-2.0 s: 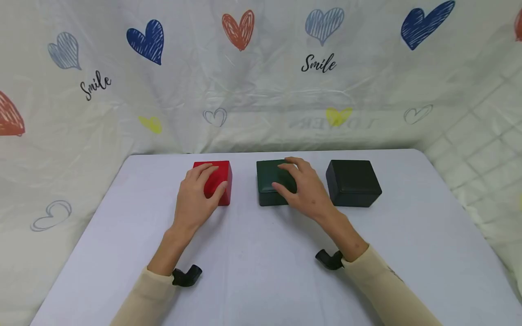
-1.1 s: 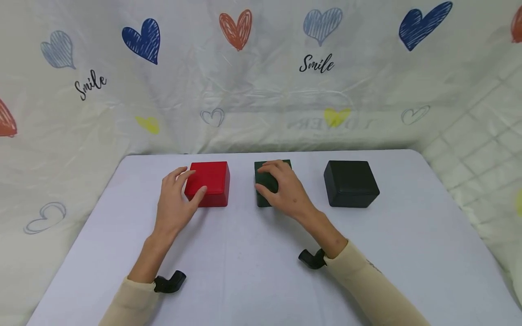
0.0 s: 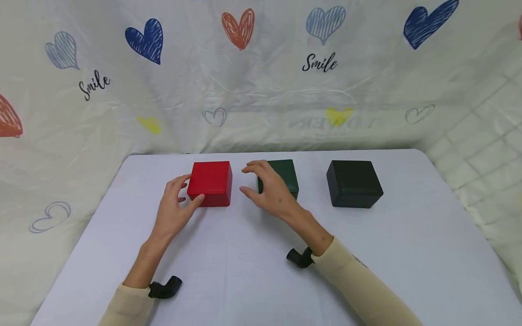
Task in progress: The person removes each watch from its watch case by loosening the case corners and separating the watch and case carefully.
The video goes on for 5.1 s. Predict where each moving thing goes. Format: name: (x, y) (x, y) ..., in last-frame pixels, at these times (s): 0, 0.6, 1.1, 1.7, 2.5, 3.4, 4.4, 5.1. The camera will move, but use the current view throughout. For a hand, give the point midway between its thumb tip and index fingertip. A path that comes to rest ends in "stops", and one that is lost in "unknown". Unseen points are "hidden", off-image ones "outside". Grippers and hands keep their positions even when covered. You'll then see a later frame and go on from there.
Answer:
left hand: (203, 186) (201, 187) (201, 187) (201, 187) (201, 187) (201, 190) (200, 191) (201, 197)
right hand: (248, 181) (237, 180) (233, 179) (229, 176) (226, 180) (227, 180) (226, 176) (224, 172)

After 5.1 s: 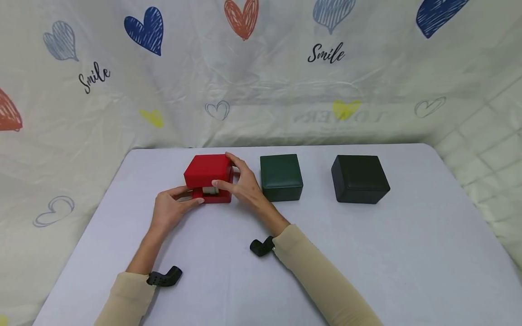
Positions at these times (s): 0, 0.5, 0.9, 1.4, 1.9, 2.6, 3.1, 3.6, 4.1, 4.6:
red watch box: (210, 179) (209, 179) (209, 179) (209, 179) (209, 178) (209, 177) (210, 176) (210, 175) (210, 170) (211, 169)
right hand: (227, 168) (227, 166) (228, 164) (224, 162) (224, 159) (224, 155) (224, 153) (225, 151) (229, 148) (228, 153)

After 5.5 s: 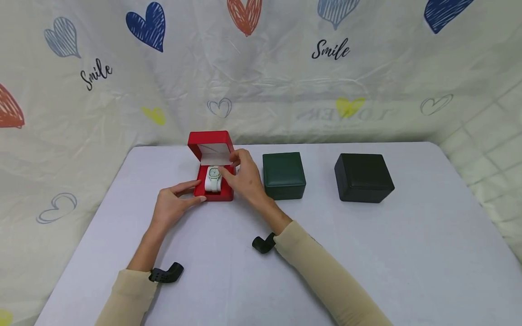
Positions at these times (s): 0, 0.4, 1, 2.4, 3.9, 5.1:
left hand: (207, 189) (208, 189) (207, 190) (207, 189) (207, 190) (199, 173)
right hand: (231, 162) (224, 172) (220, 179) (219, 178) (216, 176) (214, 179)

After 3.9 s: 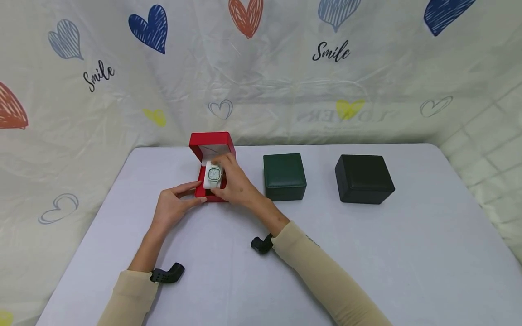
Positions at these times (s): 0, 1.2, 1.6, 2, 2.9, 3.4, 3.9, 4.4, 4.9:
pale mint wristwatch: (214, 175) (212, 177) (208, 178) (205, 177) (211, 177) (210, 179) (208, 182) stops
white watch cushion: (211, 176) (209, 179) (206, 180) (204, 180) (208, 181) (208, 181) (206, 185) stops
left hand: (208, 191) (201, 174) (205, 172) (203, 172) (209, 175) (210, 176) (207, 178) stops
right hand: (217, 177) (215, 180) (213, 180) (213, 179) (213, 181) (215, 182) (210, 185) stops

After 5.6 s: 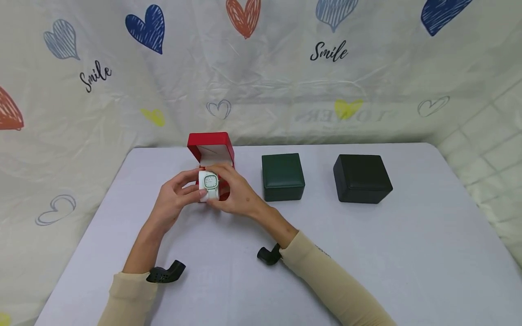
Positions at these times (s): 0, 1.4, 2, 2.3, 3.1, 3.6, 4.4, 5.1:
pale mint wristwatch: (210, 182) (210, 187) (209, 184) (209, 183) (211, 185) (211, 185) (218, 179) (223, 173)
right hand: (212, 185) (211, 192) (210, 188) (211, 186) (212, 187) (212, 188) (218, 175) (225, 172)

